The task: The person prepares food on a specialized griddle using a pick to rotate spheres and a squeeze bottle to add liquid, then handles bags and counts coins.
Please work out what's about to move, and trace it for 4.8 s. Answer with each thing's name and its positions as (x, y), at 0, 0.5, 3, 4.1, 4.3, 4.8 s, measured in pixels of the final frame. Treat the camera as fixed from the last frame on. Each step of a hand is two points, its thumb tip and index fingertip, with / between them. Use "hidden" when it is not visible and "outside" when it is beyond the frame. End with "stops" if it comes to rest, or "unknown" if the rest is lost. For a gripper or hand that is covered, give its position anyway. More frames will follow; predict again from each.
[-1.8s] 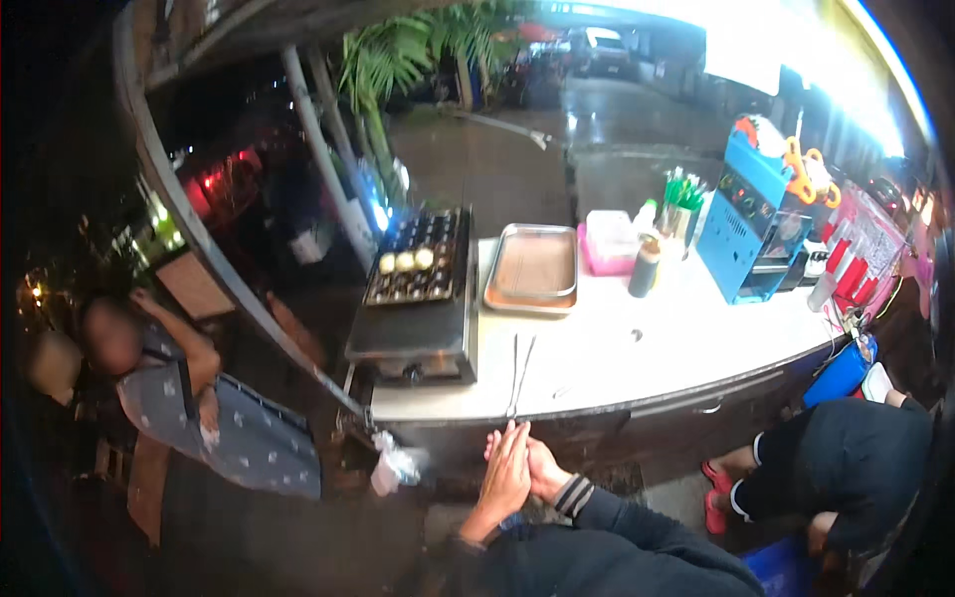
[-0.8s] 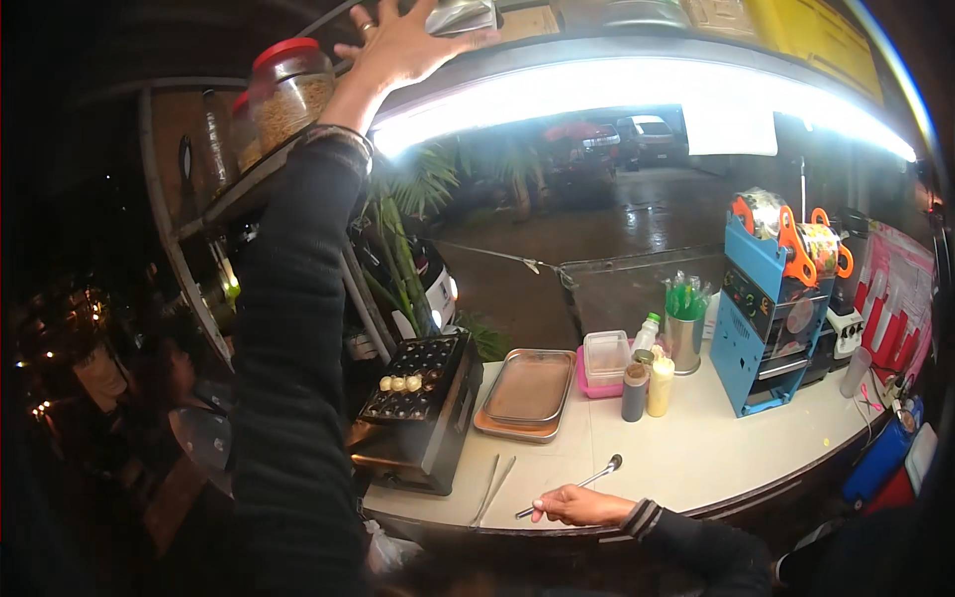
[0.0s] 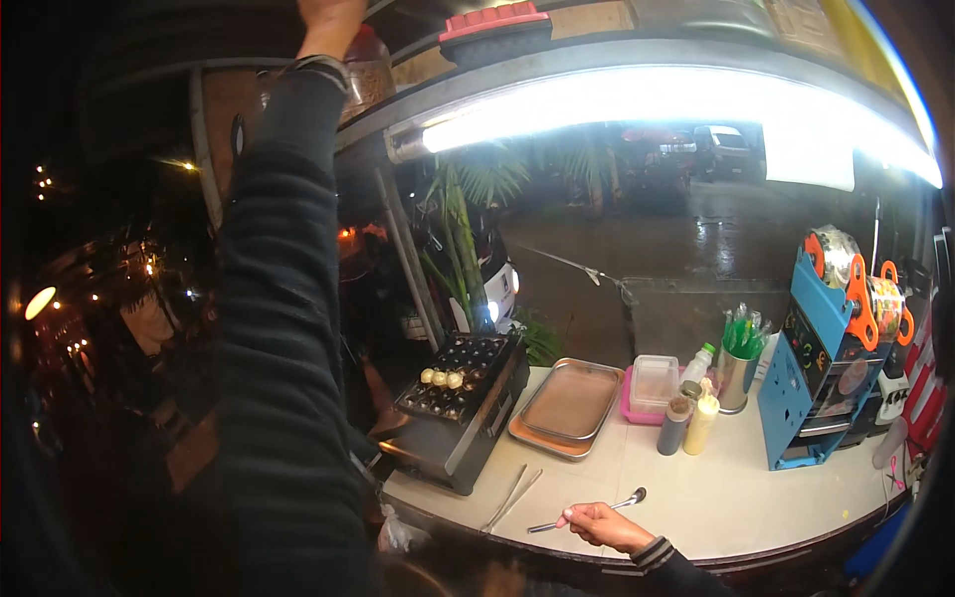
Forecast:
small flat silvery packet: (392, 10) (345, 19) hidden hidden hidden hidden
left hand: outside (303, 39)/(323, 10) unknown
right hand: (567, 513)/(558, 529) (570, 503)/(561, 518) (570, 503)/(570, 493) outside outside outside

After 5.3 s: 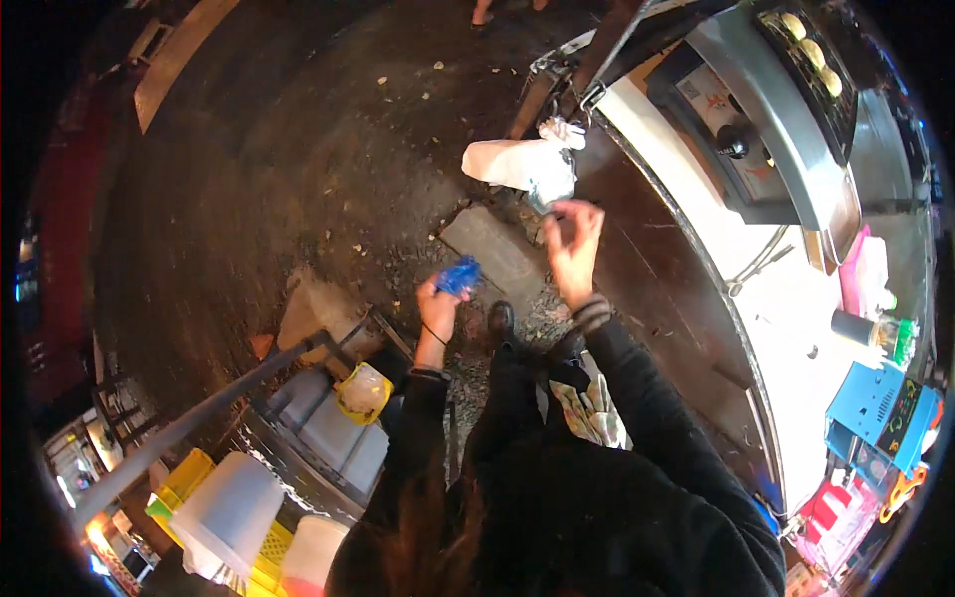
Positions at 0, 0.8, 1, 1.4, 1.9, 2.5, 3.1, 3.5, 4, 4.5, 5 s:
blue plastic wrapper: (460, 276) (567, 195) (573, 193) (569, 193) (580, 200) stops
white printed plastic bag: (528, 166) (526, 164) (535, 164) (528, 164) (554, 179) (523, 216) (528, 212) (553, 201) (569, 203) (569, 181) (547, 177)
left hand: (457, 282)/(463, 272) (555, 184)/(546, 189) (552, 189)/(562, 181) (551, 188)/(552, 187) (552, 199)/(537, 143) (504, 218)/(500, 218) (501, 206)/(504, 219) (526, 245)/(510, 175) (534, 201)/(527, 180) (467, 242)/(450, 222) (493, 339)/(489, 336)
right hand: (545, 229)/(549, 210) (550, 217)/(567, 177) (551, 217)/(563, 177) (556, 218)/(565, 176) (595, 215)/(588, 199) (598, 209)/(594, 202) (596, 219)/(593, 206) (604, 218)/(599, 209) (616, 223)/(612, 211) (585, 224)/(590, 201) (741, 344)/(753, 330)

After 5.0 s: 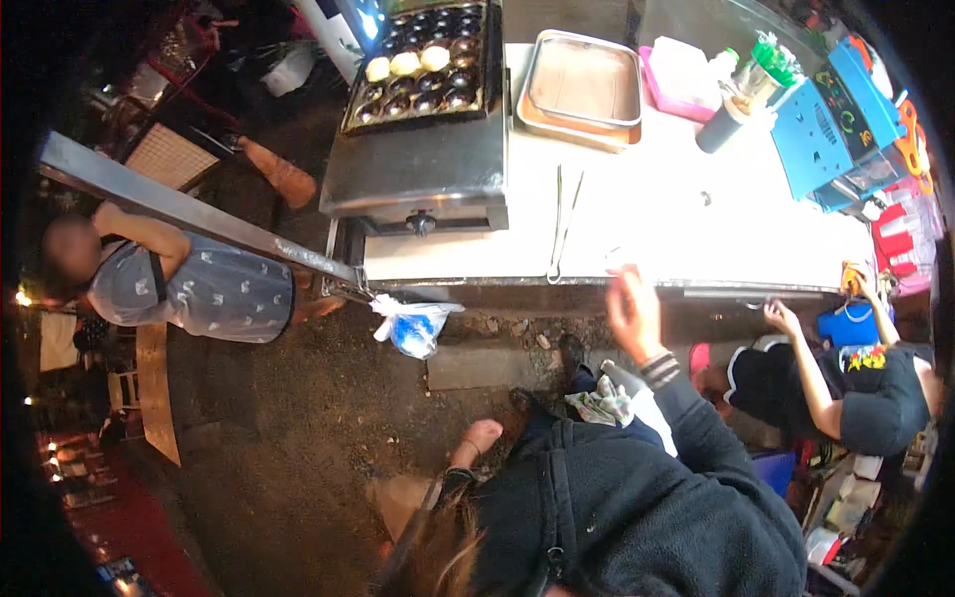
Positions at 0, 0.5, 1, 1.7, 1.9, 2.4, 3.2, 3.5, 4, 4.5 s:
metal tongs: (564, 224) (568, 212) (593, 221) (352, 117) (345, 107) (362, 92) (364, 24) (374, 43) (376, 46) (350, 38)
left hand: (500, 431)/(499, 430) (562, 251)/(545, 230) (575, 267)/(561, 251) (344, 166)/(327, 155) (340, 136)/(328, 127) (354, 124)/(344, 114) (348, 19)/(343, 19) (351, 37)/(350, 34) (353, 53)/(347, 54) (328, 52)/(323, 58)
right hand: (616, 291)/(610, 274) (658, 259)/(647, 243) (665, 240)/(658, 217) (689, 235)/(694, 220) (693, 236)/(701, 223) stops

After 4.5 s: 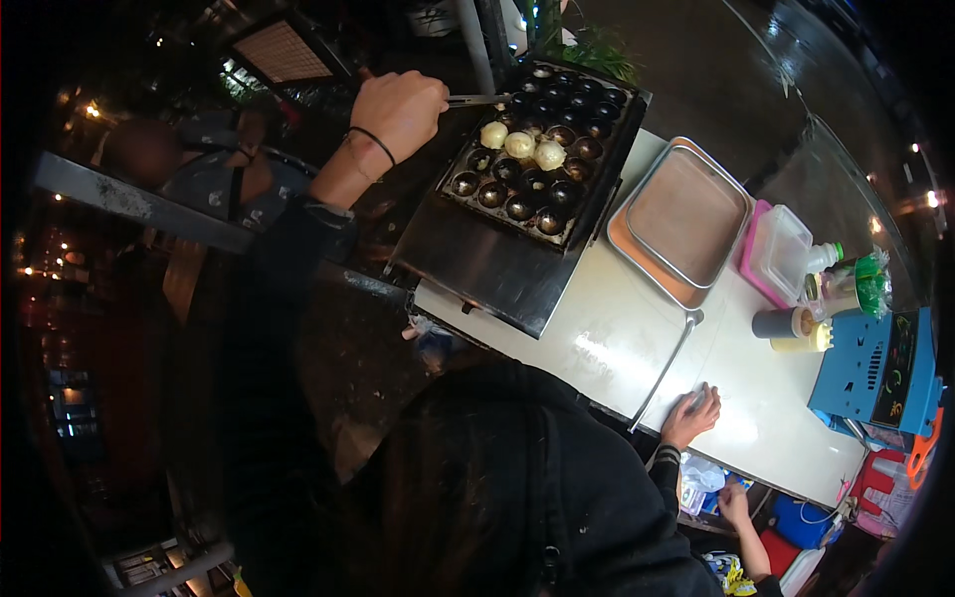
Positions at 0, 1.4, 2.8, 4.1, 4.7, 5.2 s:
metal tongs: (464, 100) hidden (464, 124) (513, 111) (505, 118) (467, 119)
left hand: (438, 107)/(432, 109) (404, 537)/(407, 539) (443, 135)/(436, 120) (494, 105)/(492, 93) (480, 116)/(474, 118) (444, 127)/(439, 123)
right hand: (694, 396)/(709, 386) (700, 340)/(711, 327) (708, 395)/(725, 390) stops

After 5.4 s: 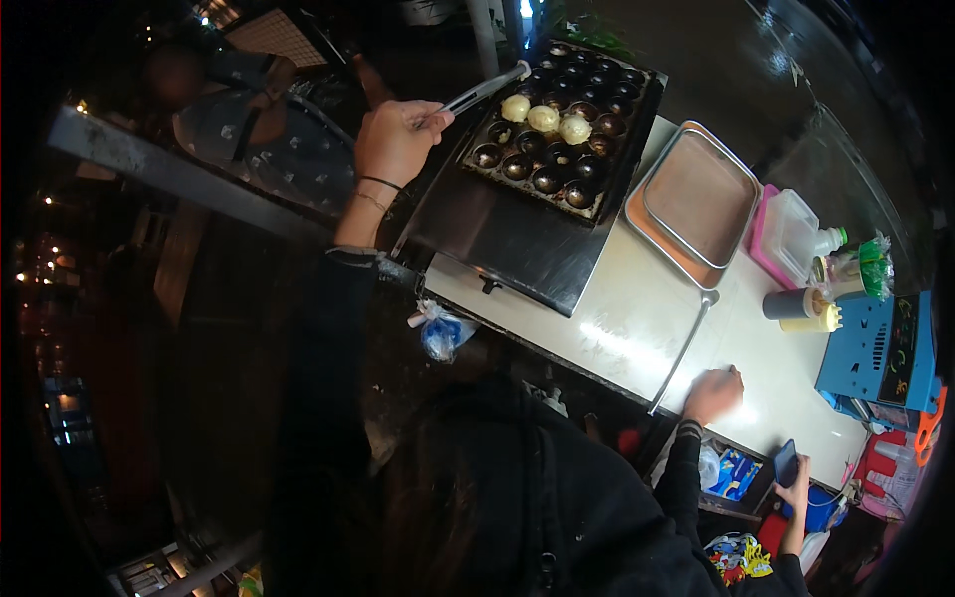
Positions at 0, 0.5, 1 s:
metal tongs: (472, 96) (454, 260) (410, 459)
left hand: (447, 117)/(438, 112) (425, 313)/(431, 299) (421, 478)/(423, 474)
right hand: (720, 373)/(736, 368) (724, 366)/(739, 362) (742, 339)/(755, 345)

